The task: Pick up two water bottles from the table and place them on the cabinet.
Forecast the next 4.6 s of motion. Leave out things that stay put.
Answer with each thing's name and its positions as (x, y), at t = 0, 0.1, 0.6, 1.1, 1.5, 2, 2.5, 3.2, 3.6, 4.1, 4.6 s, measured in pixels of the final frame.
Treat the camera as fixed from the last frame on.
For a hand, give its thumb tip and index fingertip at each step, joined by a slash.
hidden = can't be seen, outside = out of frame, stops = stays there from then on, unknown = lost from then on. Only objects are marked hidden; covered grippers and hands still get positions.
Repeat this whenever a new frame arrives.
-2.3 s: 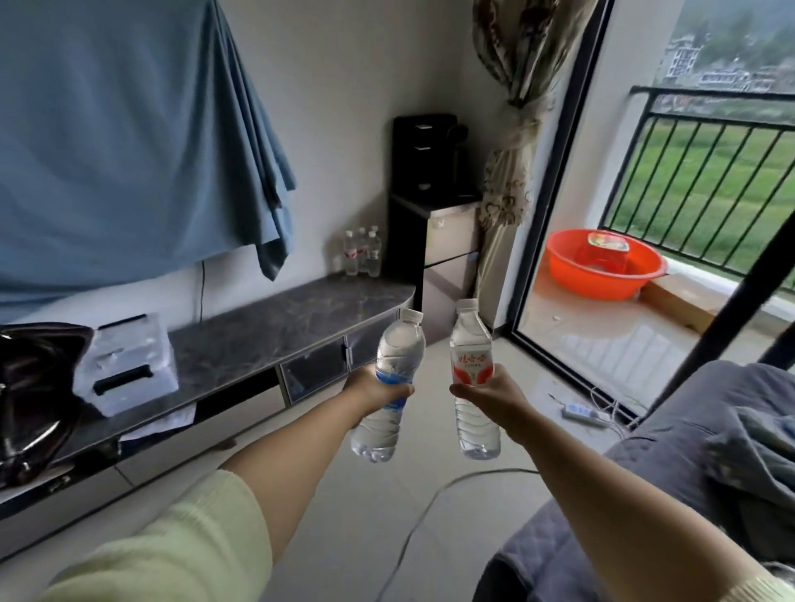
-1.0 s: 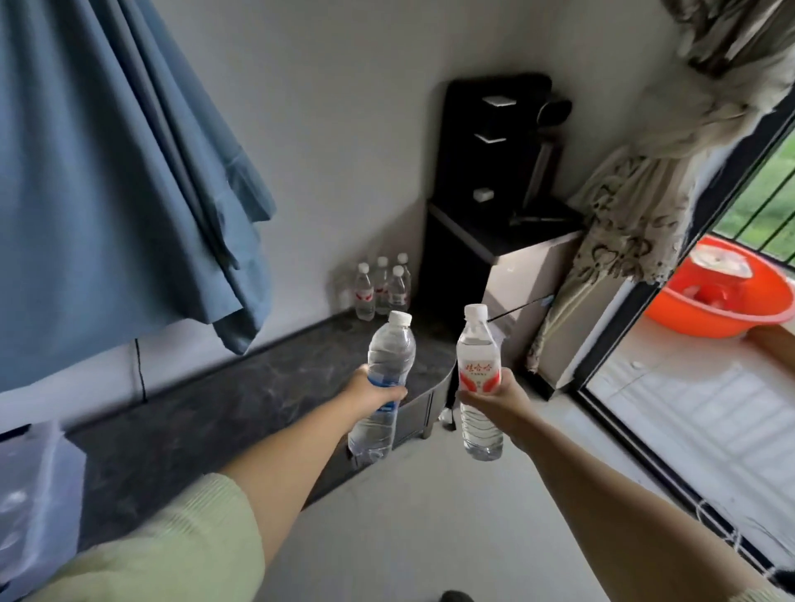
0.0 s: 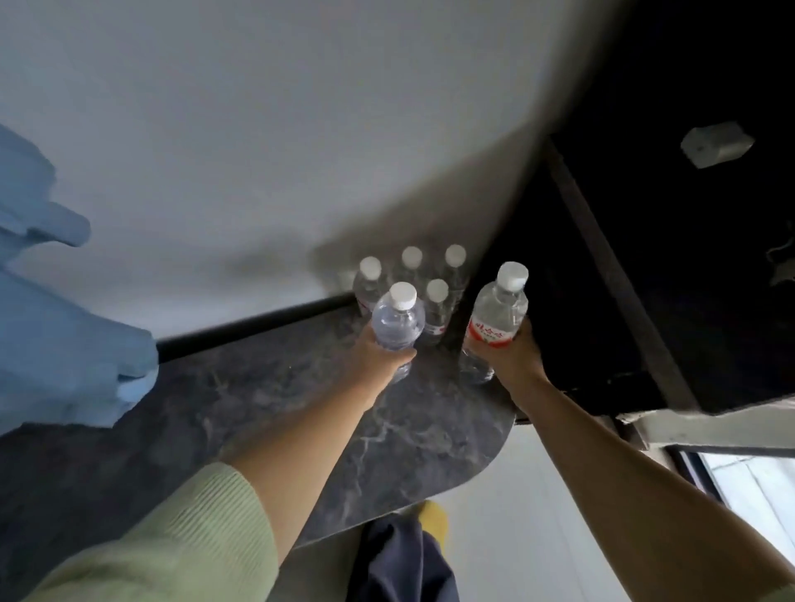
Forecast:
red-label water bottle: (493, 325) (491, 314) (477, 312) (475, 315) (471, 314) (471, 314) (471, 314) hidden hidden hidden hidden
left hand: (417, 355)/(401, 325) (413, 344)/(398, 313) (412, 334)/(388, 317) (406, 345)/(385, 317) (401, 321)/(382, 295) (450, 237)/(426, 206) (343, 260)/(318, 233) outside unknown
right hand: (465, 342)/(493, 318) (462, 330)/(493, 307) (449, 315)/(477, 306) (447, 343)/(492, 312) (457, 322)/(492, 282) (490, 258)/(496, 235) (406, 254)/(402, 223) outside unknown

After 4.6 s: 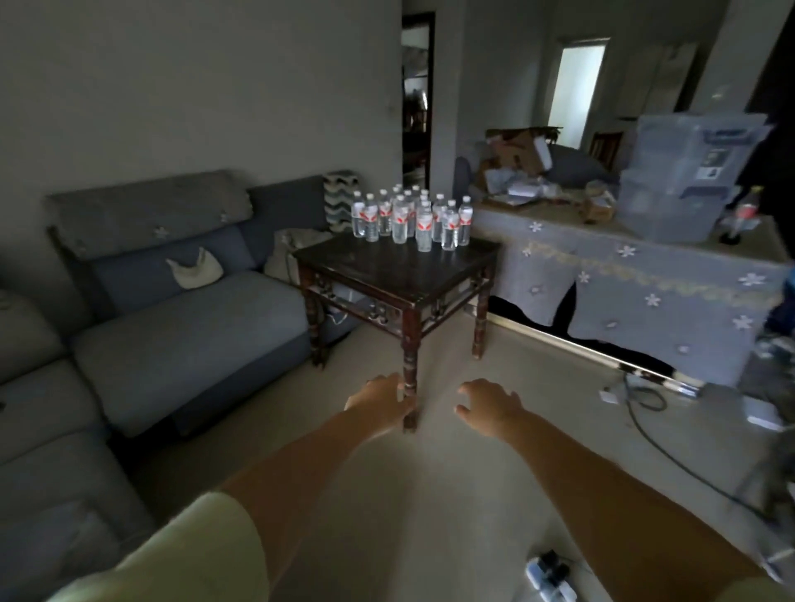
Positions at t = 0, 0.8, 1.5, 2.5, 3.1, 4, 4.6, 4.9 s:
white-label water bottle: (359, 216) (359, 216) (359, 216) (359, 216) (359, 216) (359, 217) (369, 225) (384, 229)
red-label water bottle: (371, 218) (371, 218) (371, 218) (371, 218) (371, 218) (373, 225) (390, 235) (410, 242)
left hand: (414, 395)/(402, 388) (344, 279)/(339, 280) (344, 239)/(339, 242) (355, 223)/(351, 226) (356, 220)/(351, 216) (363, 221)/(361, 216) (374, 227)/(376, 224) (388, 231)/(393, 228)
right hand: (454, 403)/(459, 389) (378, 285)/(385, 280) (369, 241)/(376, 237) (372, 227)/(381, 226) (362, 222)/(375, 217) (363, 225)/(374, 226) (380, 233)/(393, 235) (397, 239)/(413, 242)

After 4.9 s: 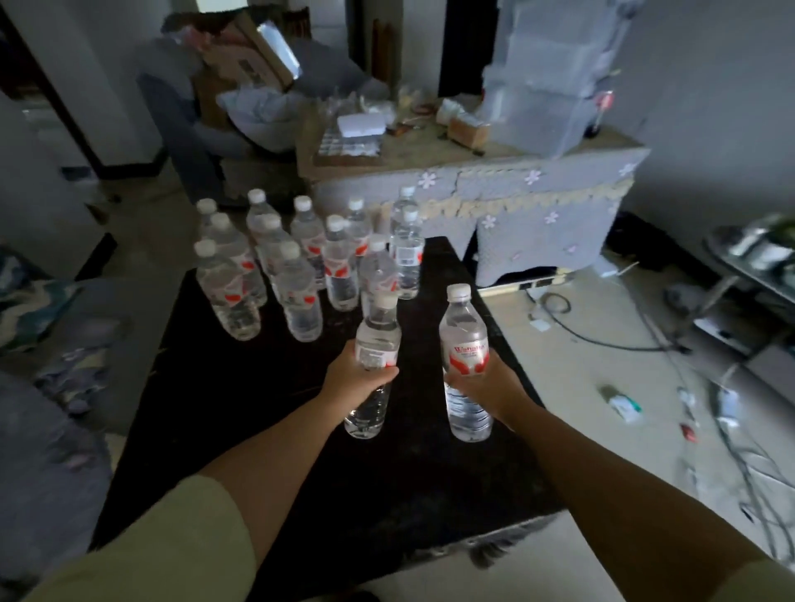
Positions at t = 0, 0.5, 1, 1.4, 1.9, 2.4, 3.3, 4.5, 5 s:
white-label water bottle: (373, 366) (589, 388) outside outside outside outside hidden hidden outside
red-label water bottle: (466, 364) (688, 442) outside outside hidden hidden hidden hidden hidden
left hand: (397, 371)/(379, 346) (611, 408)/(593, 377) outside outside unknown
right hand: (441, 378)/(459, 356) (649, 440)/(680, 435) outside outside unknown

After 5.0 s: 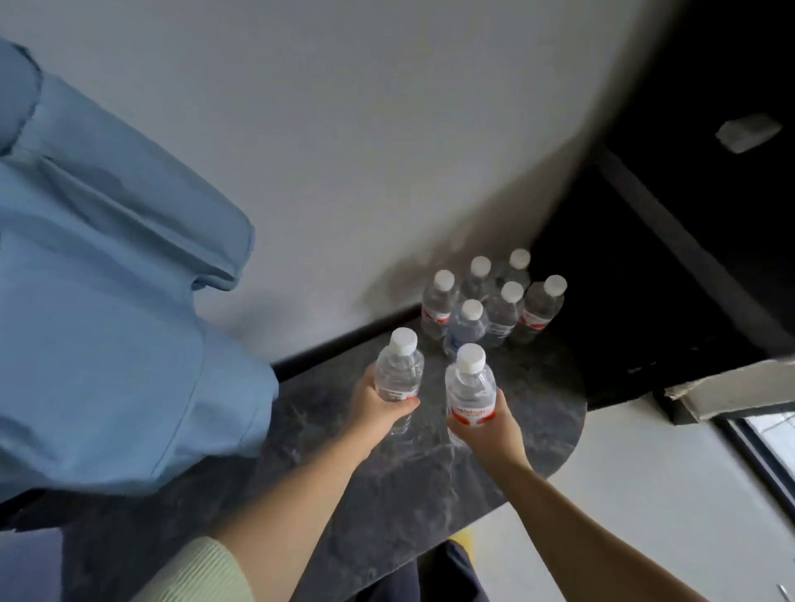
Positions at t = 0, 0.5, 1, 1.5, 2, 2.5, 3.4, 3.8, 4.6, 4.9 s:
white-label water bottle: (397, 377) (408, 325) (402, 326) (401, 323) (401, 323) (401, 323) hidden hidden hidden hidden
red-label water bottle: (471, 395) (449, 358) (442, 353) (433, 347) (433, 347) (433, 347) hidden hidden hidden hidden
left hand: (420, 400)/(399, 367) (430, 345)/(411, 317) (411, 350)/(398, 314) (393, 360)/(386, 329) (447, 355)/(419, 313) (309, 430)/(277, 403) unknown
right hand: (446, 418)/(473, 380) (420, 350)/(454, 341) (419, 355)/(449, 345) (435, 372)/(469, 344) (478, 362)/(491, 351) (368, 410)/(386, 383) outside unknown

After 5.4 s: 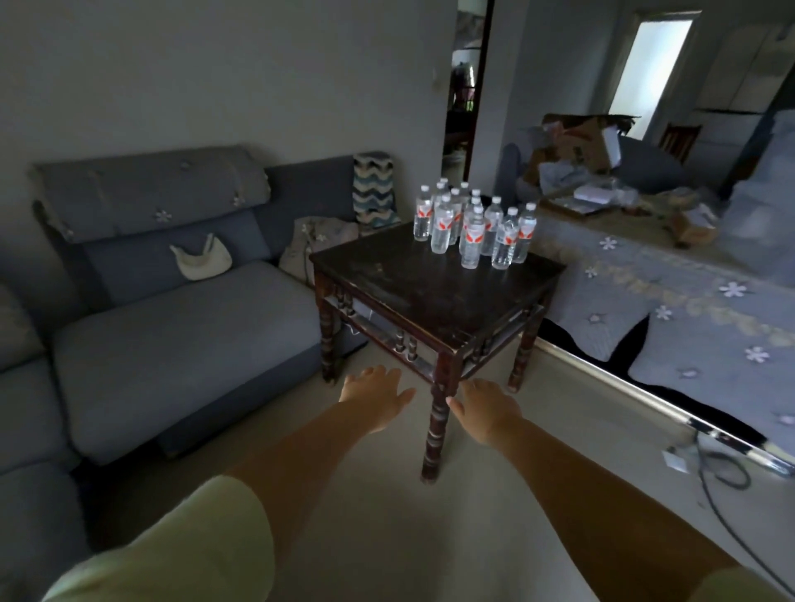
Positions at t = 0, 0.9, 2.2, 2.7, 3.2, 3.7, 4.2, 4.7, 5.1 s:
red-label water bottle: (442, 226) (442, 226) (442, 226) (447, 232) (482, 250) (504, 311) (496, 449) outside outside
red-label water bottle: (472, 238) (472, 238) (476, 241) (475, 246) (506, 269) (504, 343) (446, 516) outside outside
left hand: (412, 388)/(396, 373) (388, 264)/(381, 264) (448, 233)/(437, 227) (451, 235)/(448, 231) (484, 254)/(489, 253) (497, 319)/(510, 321) (472, 460)/(507, 477) outside outside
right hand: (448, 394)/(462, 388) (416, 274)/(429, 279) (461, 244)/(483, 246) (463, 246)/(482, 251) (495, 266)/(513, 276) (495, 335)/(517, 357) (454, 486)/(458, 543) outside outside

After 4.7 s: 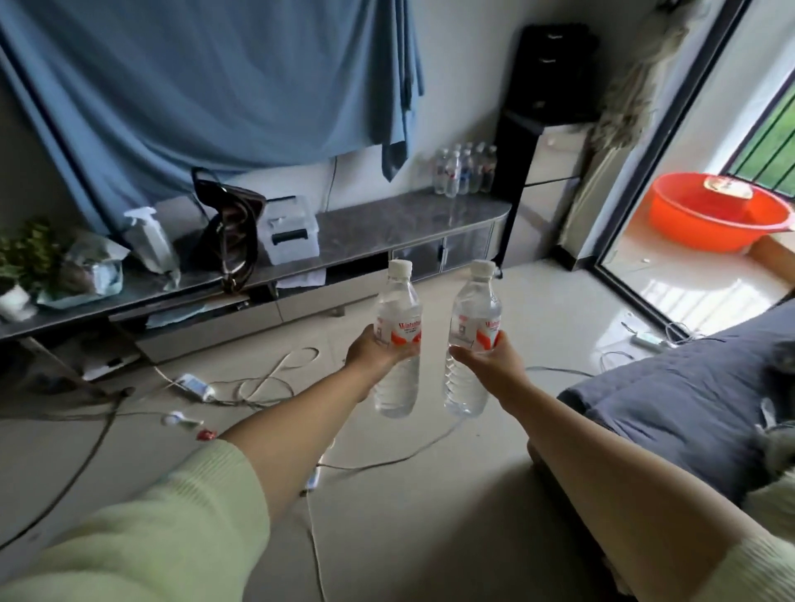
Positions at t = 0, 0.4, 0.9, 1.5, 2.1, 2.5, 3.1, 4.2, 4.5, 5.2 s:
red-label water bottle: (397, 339) (432, 284) (472, 216) (470, 154) (485, 146) (486, 167) (487, 174) (489, 177) (489, 177) hidden
red-label water bottle: (472, 339) (494, 288) (520, 218) (509, 158) (511, 149) (509, 168) (503, 180) (501, 185) (501, 185) hidden
left hand: (422, 343)/(402, 332) (450, 293)/(439, 288) (486, 224)/(474, 224) (481, 162)/(472, 166) (493, 151)/(483, 156) (494, 173)/(483, 176) (493, 177)/(483, 180) (498, 137)/(487, 141) (472, 120)/(465, 121) (369, 130)/(353, 131)
right hand: (449, 351)/(467, 338) (474, 298)/(491, 291) (505, 227)/(514, 224) (498, 165)/(504, 162) (501, 151)/(509, 154) (503, 171)/(508, 172) (494, 180)/(505, 181) (499, 137)/(501, 131) (481, 116)/(480, 113) (383, 127)/(376, 131)

